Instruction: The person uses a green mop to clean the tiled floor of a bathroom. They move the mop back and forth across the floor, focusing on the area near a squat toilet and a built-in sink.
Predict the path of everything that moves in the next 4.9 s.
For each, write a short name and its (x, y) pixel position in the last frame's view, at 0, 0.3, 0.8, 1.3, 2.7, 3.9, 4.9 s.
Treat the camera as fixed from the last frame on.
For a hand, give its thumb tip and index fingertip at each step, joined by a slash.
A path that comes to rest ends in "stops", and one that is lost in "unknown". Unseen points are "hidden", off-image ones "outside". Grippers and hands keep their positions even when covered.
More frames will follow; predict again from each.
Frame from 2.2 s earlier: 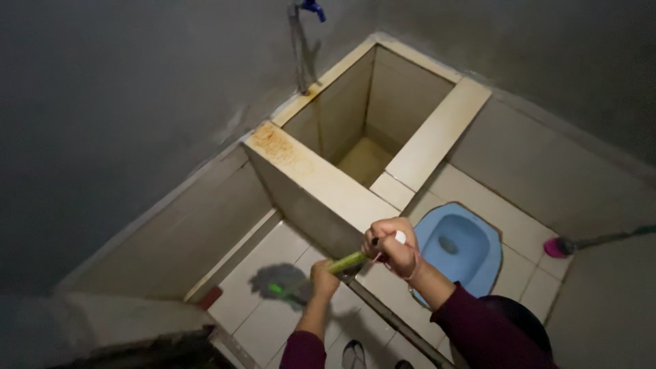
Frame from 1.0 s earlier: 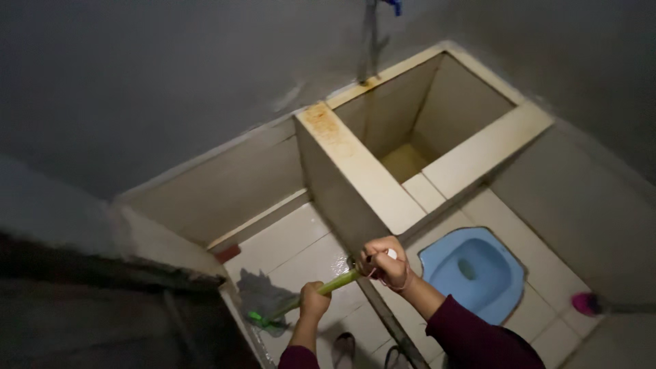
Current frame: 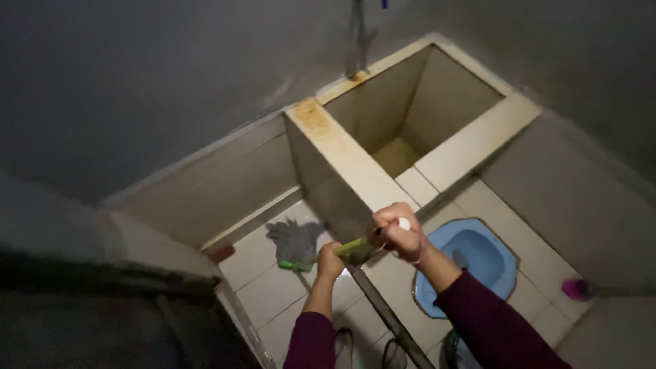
green mop with grey head: (341, 251) (324, 288) (337, 277) (345, 232) (369, 251) (340, 299) (287, 250)
left hand: (344, 252)/(344, 252) (331, 282)/(328, 288) (340, 274)/(337, 279) (345, 222)/(347, 231) (371, 245)/(374, 248) (340, 294)/(336, 298) (298, 245)/(297, 248)
right hand: (387, 233)/(396, 239) (357, 244)/(371, 249) (373, 244)/(386, 251) (379, 233)/(390, 240) (418, 253)/(422, 262) (390, 267)/(400, 277) (325, 244)/(340, 245)

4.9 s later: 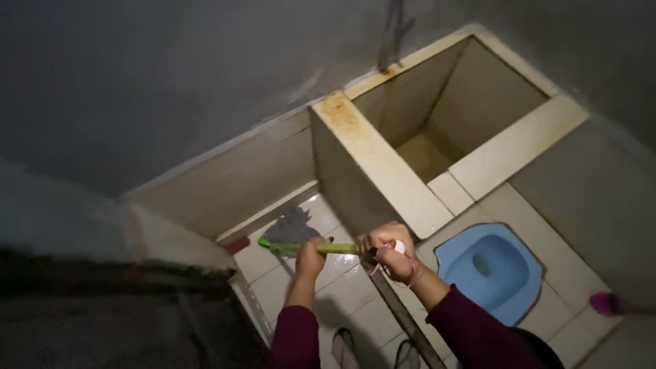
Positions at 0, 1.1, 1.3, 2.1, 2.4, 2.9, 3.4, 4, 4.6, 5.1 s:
green mop with grey head: (323, 248) (372, 232) (380, 238) (319, 300) (322, 313) (309, 268) (355, 250) (324, 301) (343, 344) (319, 281)
left hand: (328, 241)/(326, 243) (377, 222)/(368, 231) (385, 229)/(380, 236) (323, 280)/(322, 294) (324, 291)/(325, 303) (318, 247)/(312, 260) (364, 235)/(359, 243) (329, 281)/(327, 284) (341, 323)/(338, 325) (322, 263)/(321, 272)
right hand: (378, 253)/(393, 255) (426, 264)/(434, 271) (437, 259)/(454, 264) (363, 276)/(380, 277) (353, 300)/(366, 308) (341, 300)/(349, 304) (383, 275)/(394, 280) (376, 299)/(387, 307) (369, 307)/(375, 321) (353, 285)/(362, 291)

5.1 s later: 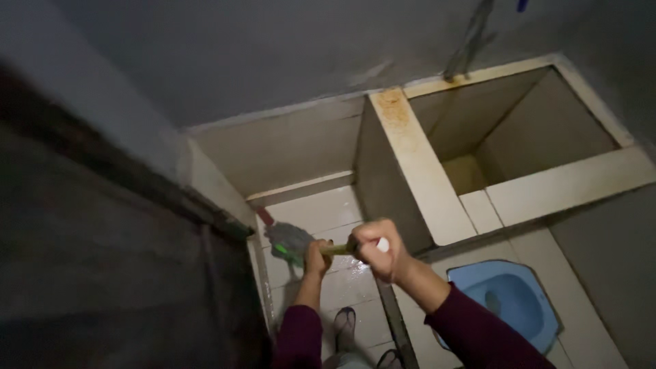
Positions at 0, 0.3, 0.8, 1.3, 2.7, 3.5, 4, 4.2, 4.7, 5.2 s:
green mop with grey head: (328, 250) (333, 234) (330, 283) (347, 274) (337, 295) (382, 220) (356, 260) (342, 281) (338, 288) (370, 214)
left hand: (332, 242)/(329, 251) (340, 229)/(334, 237) (336, 277)/(332, 284) (348, 274)/(344, 279) (339, 294)/(338, 295) (383, 222)/(378, 225) (364, 260)/(364, 262) (344, 279)/(349, 272) (340, 285)/(333, 292) (373, 213)/(368, 218)
right hand: (363, 247)/(369, 255) (369, 234)/(382, 239) (373, 232)/(385, 241) (387, 227)/(400, 239) (375, 252)/(390, 260) (416, 231)/(429, 239) (388, 238)/(408, 247) (368, 251)/(387, 259) (367, 254)/(383, 269) (389, 233)/(404, 241)

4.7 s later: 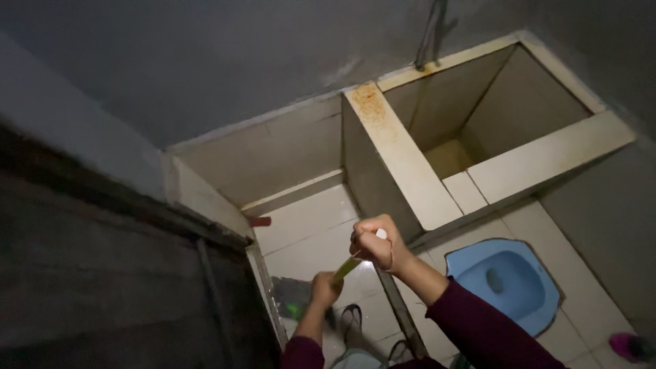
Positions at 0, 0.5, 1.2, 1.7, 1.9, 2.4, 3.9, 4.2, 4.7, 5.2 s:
green mop with grey head: (339, 276) (361, 203) (334, 269) (333, 269) (338, 247) (373, 207) (332, 247) (357, 203) (345, 241) (331, 275)
left hand: (344, 275)/(338, 283) (367, 203)/(362, 208) (342, 268)/(338, 272) (337, 268)/(333, 275) (342, 247)/(340, 252) (375, 204)/(375, 211) (336, 246)/(331, 251) (365, 202)/(363, 208) (352, 242)/(348, 244) (339, 274)/(332, 282)
right hand: (359, 237)/(375, 249) (376, 214)/(391, 220) (369, 218)/(384, 227) (359, 229)/(373, 235) (376, 218)/(391, 228) (394, 201)/(409, 210) (355, 221)/(371, 228) (375, 204)/(390, 208) (375, 207)/(391, 210) (361, 236)/(374, 244)

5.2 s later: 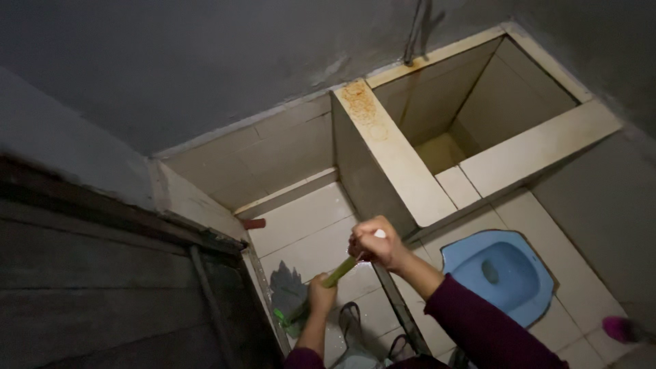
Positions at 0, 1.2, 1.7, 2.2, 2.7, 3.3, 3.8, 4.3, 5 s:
green mop with grey head: (331, 280) (347, 247) (327, 292) (348, 225) (360, 225) (329, 294) (330, 250) (339, 216) (325, 297)
left hand: (337, 277)/(331, 285) (353, 245)/(352, 247) (333, 284)/(330, 292) (350, 222)/(348, 226) (360, 228)/(361, 228) (332, 284)/(330, 289) (333, 241)/(329, 252) (345, 216)/(347, 217) (330, 284)/(328, 290)
right hand: (361, 240)/(374, 248) (374, 214)/(392, 218) (347, 249)/(365, 257) (381, 211)/(398, 218) (406, 207)/(422, 211) (357, 255)/(372, 260) (369, 228)/(386, 236) (368, 206)/(384, 207) (366, 266)/(383, 266)

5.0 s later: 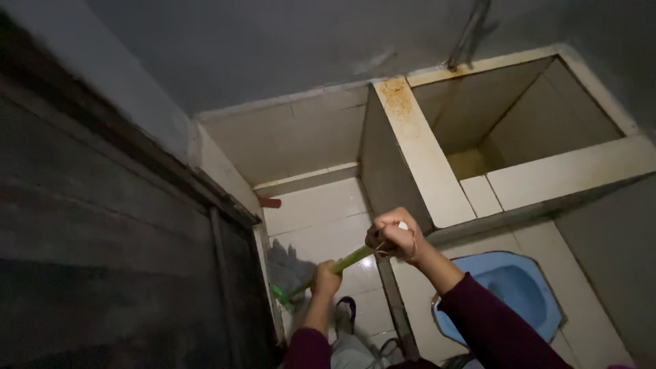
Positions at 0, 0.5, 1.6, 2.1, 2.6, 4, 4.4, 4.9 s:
green mop with grey head: (337, 266) (348, 248) (350, 227) (335, 253) (386, 201) (348, 233) (366, 195) (363, 234)
left hand: (341, 263)/(338, 269) (352, 245)/(346, 255) (352, 231)/(350, 232) (338, 255)/(333, 259) (386, 208)/(379, 211) (346, 241)/(342, 243) (381, 219)/(379, 219) (367, 243)/(366, 246)
right hand: (385, 232)/(401, 236) (387, 216)/(403, 226) (396, 199)/(412, 202) (374, 222)/(389, 232) (425, 192)/(438, 204) (382, 201)/(395, 225) (408, 187)/(419, 207) (388, 208)/(402, 225)

